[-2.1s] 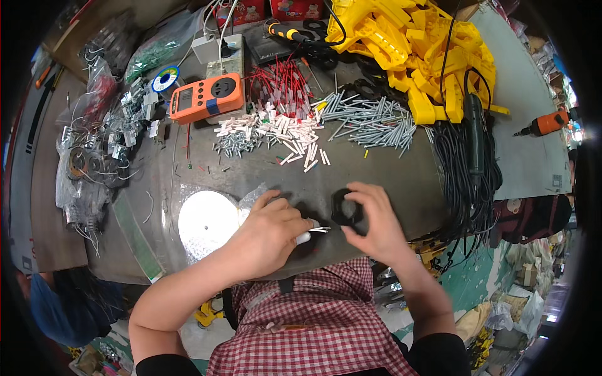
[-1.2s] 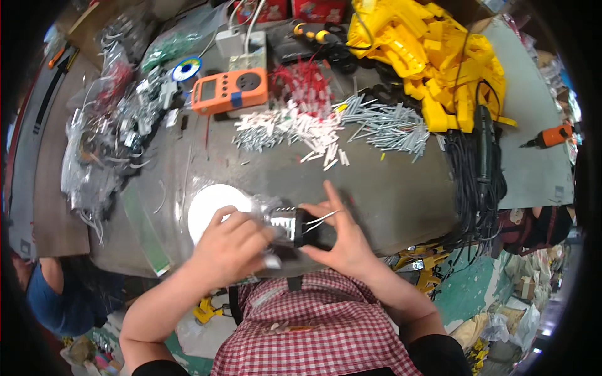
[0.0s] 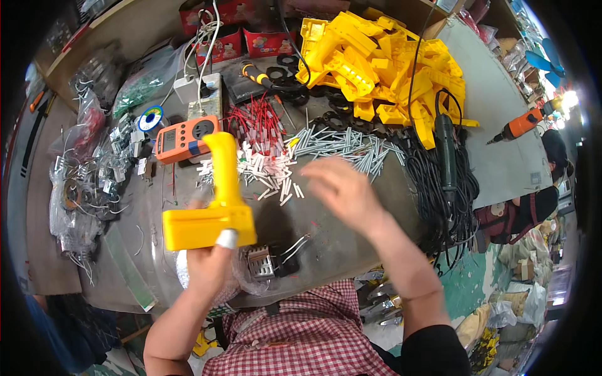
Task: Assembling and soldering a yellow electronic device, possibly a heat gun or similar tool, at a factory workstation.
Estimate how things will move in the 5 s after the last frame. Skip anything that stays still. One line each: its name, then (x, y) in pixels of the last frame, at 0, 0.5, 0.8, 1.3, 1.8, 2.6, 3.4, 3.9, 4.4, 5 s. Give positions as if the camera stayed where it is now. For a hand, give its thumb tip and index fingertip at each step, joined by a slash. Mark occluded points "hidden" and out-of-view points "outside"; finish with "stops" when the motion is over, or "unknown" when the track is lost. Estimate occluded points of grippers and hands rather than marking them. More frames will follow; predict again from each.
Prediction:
round metal heating plate in bubble wrap: (226, 273) (226, 273) (226, 273) (226, 273) (226, 273) (226, 273) (209, 267) (201, 273) stops
black plastic spacer ring: (282, 259) (282, 259) (282, 259) (282, 259) (282, 259) (282, 259) (277, 259) (265, 269) (270, 270) (266, 272)
yellow plastic handle shell: (221, 211) (211, 206) (225, 211) (232, 223) (228, 209) (261, 224) (309, 242) (295, 250) (301, 254) (292, 256)
long silver screw: hidden hidden (292, 158) (236, 223) (221, 204) hidden hidden hidden hidden hidden
long silver screw: hidden hidden (316, 167) (270, 242) (247, 212) hidden hidden hidden hidden hidden
dark green electric screwdriver: (447, 158) (447, 158) (447, 158) (447, 158) (447, 158) (447, 158) (447, 158) (447, 158) (446, 178) (391, 226)
left hand: (230, 229)/(201, 196) (203, 232)/(192, 211) (219, 236)/(206, 209) (228, 242)/(211, 201) (209, 239)/(216, 199) (251, 238)/(228, 190) (284, 280)/(273, 241) (279, 281)/(267, 246) (280, 283)/(269, 246) (275, 286)/(265, 249)
right hand: (312, 191)/(306, 173) (327, 171)/(323, 164) (305, 168)/(294, 152) (268, 232)/(248, 216) (275, 233)/(258, 219) (308, 230)/(288, 207) (336, 255)/(318, 229) (403, 174)/(412, 152) (461, 170)/(442, 158) (421, 206)/(404, 193)

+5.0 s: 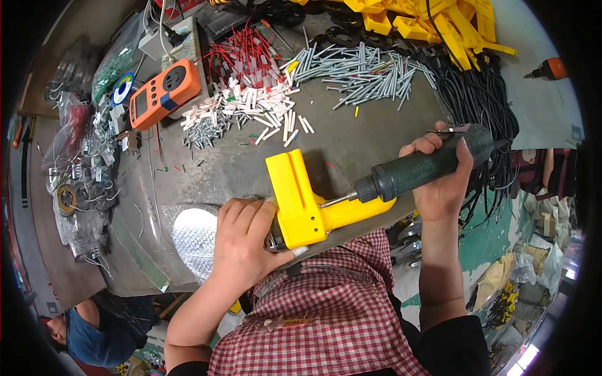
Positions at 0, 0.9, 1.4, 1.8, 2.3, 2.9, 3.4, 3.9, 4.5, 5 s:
round metal heating plate in bubble wrap: (204, 242) (209, 238) (213, 236) (214, 235) (214, 235) (207, 238) (210, 233) (214, 230) (225, 222) (226, 231)
yellow plastic handle shell: (309, 209) (316, 208) (326, 204) (328, 201) (324, 198) (315, 201) (321, 196) (325, 194) (331, 185) (304, 214)
dark green electric screwdriver: (428, 165) (429, 168) (424, 167) (420, 164) (421, 163) (434, 196) (424, 194) (424, 193) (491, 36) (476, 75)
left hand: (291, 246)/(273, 204) (293, 248)/(278, 204) (297, 249)/(280, 201) (299, 246)/(279, 199) (299, 247)/(276, 198) (292, 243)/(273, 200) (295, 244)/(273, 195) (300, 243)/(275, 194) (304, 247)/(268, 205) (178, 281)/(184, 277)
right hand: (464, 143)/(442, 124) (470, 145)/(450, 125) (469, 143)/(448, 122) (466, 141)/(446, 122) (469, 136)/(449, 116) (479, 175)/(462, 146) (469, 176)/(454, 153) (466, 176)/(453, 155) (487, 51)/(496, 43) (239, 235)/(211, 216)

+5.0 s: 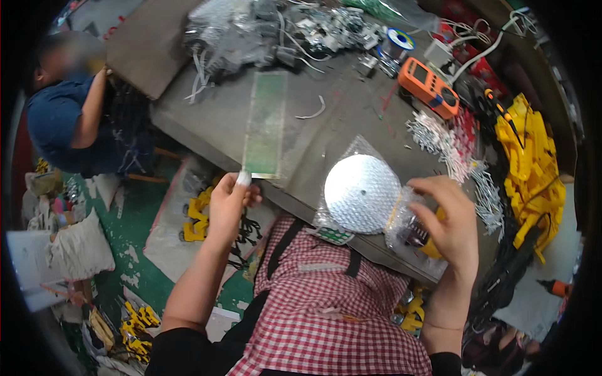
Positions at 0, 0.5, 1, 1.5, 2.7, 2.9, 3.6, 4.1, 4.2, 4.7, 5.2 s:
round metal heating plate in bubble wrap: (374, 199) (374, 198) (374, 198) (375, 195) (367, 170) (366, 167) (377, 178) (377, 178) (377, 178) (367, 174) (366, 174)
black plastic spacer ring: hidden (427, 231) (427, 231) (422, 230) (407, 210) (404, 209) (413, 209) (420, 208) (420, 208) hidden hidden
yellow plastic handle shell: (435, 241) (446, 236) (446, 236) (433, 233) (427, 229) (425, 227) (436, 225) (436, 225) (436, 225) (430, 226) (424, 230)
green dotted sticker sheet: (333, 235) (330, 241) (333, 237) (332, 251) stops
indicator light with red and black wires: hidden hidden hidden hidden hidden hidden hidden (402, 282) (401, 280) (460, 223) (429, 204)
left hand: (250, 180)/(254, 182) (326, 254)/(331, 243) (324, 249)/(327, 238) (360, 221)/(380, 192) (377, 212)/(383, 190) (374, 211)/(382, 189) (463, 210)/(483, 198) (369, 280)/(383, 274) (346, 276)/(360, 270) (418, 223)/(431, 210) (418, 213)/(426, 206)
right hand: (414, 216)/(417, 189) (342, 259)/(344, 247) (342, 253)/(347, 247) (452, 226)/(454, 221) (474, 150)/(477, 141) (479, 153)/(480, 148) (481, 194)/(482, 191) (424, 290)/(426, 285) (437, 279)/(437, 276) (443, 221)/(442, 215) (428, 222)/(437, 219)

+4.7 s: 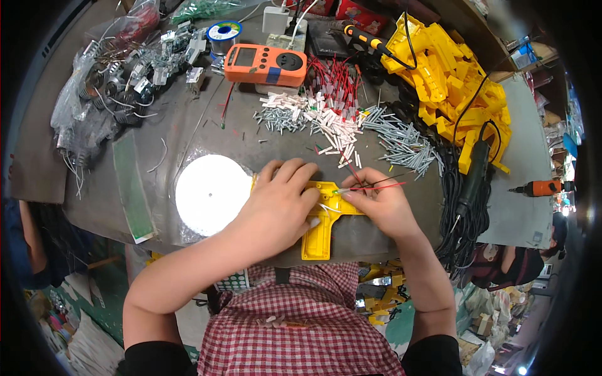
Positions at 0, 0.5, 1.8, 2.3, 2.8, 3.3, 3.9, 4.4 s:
round metal heating plate in bubble wrap: (224, 195) (222, 195) (218, 195) (216, 193) (207, 228) (207, 232) (259, 212) (228, 210)
yellow plastic handle shell: (327, 209) (323, 215) (323, 213) (335, 211) (334, 265) (295, 302) (341, 230) (322, 230)
indicator light with red and black wires: (367, 188) (316, 186) (343, 191) (334, 208) (291, 305) (245, 338) (287, 260) (310, 214)
left hand: (309, 213)/(316, 194) (304, 203)/(309, 193) (307, 207)/(312, 191) (309, 227)/(309, 178) (300, 275)/(297, 230) (264, 299)/(269, 278) (308, 230)/(320, 196) (300, 207)/(301, 194)
right hand: (344, 194)/(342, 188) (329, 202)/(336, 195) (331, 210)/(342, 207) (377, 198)/(377, 186) (387, 332)/(382, 314) outside (381, 222)/(379, 212) (323, 220)/(328, 215)

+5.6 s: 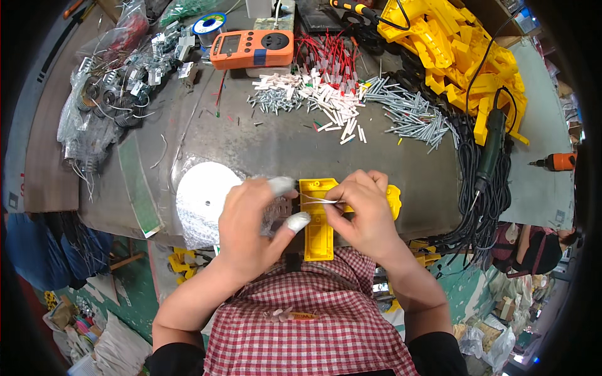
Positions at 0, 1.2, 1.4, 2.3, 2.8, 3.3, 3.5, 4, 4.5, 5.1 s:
indicator light with red and black wires: hidden (332, 193) (332, 193) (334, 187) (330, 187) (332, 193) (318, 184) (311, 191) (322, 177) (332, 177)
left hand: (301, 224)/(296, 194) (302, 178)/(303, 170) (303, 178)/(302, 170) (312, 203)/(316, 189) (305, 203)/(315, 192) (301, 195)/(301, 184) (293, 190)/(291, 179) (291, 182)/(291, 170) (292, 182)/(291, 172) (297, 181)/(290, 181)
right hand: (329, 208)/(332, 201) (315, 188)/(319, 187) (314, 187)/(319, 188) (341, 200)/(340, 190) (336, 200)/(343, 193) (382, 183)/(383, 164) (317, 195)/(317, 180) (313, 184)/(313, 180) (306, 193)/(312, 191) (303, 195)/(307, 188)

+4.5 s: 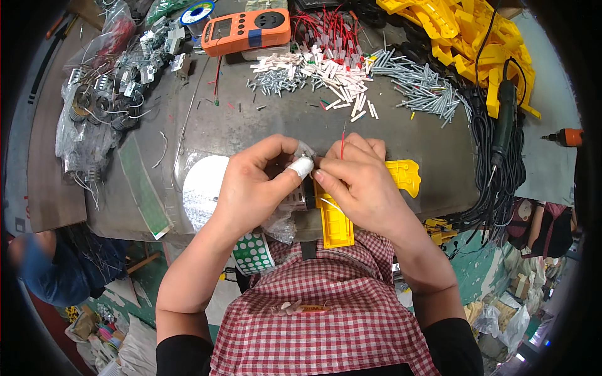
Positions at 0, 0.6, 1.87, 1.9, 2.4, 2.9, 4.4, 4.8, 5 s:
indicator light with red and black wires: (337, 158) (347, 158) (328, 162) (328, 162) (321, 162) (318, 166) (315, 178) (309, 176) hidden
left hand: (305, 166)/(302, 155) (310, 165)/(302, 165) (293, 174)/(296, 165) (292, 174)/(296, 165) (293, 169)/(288, 150) (288, 170)/(287, 159) (240, 97)/(245, 85) (275, 167)/(274, 155) (275, 166)/(274, 155)
right hand: (321, 176)/(326, 174) (317, 179)/(321, 172) (314, 171)/(314, 161) (315, 171)/(314, 161) (316, 168)/(320, 160) (316, 174)/(318, 166) (318, 186)/(321, 174) (314, 184)/(318, 177) unknown

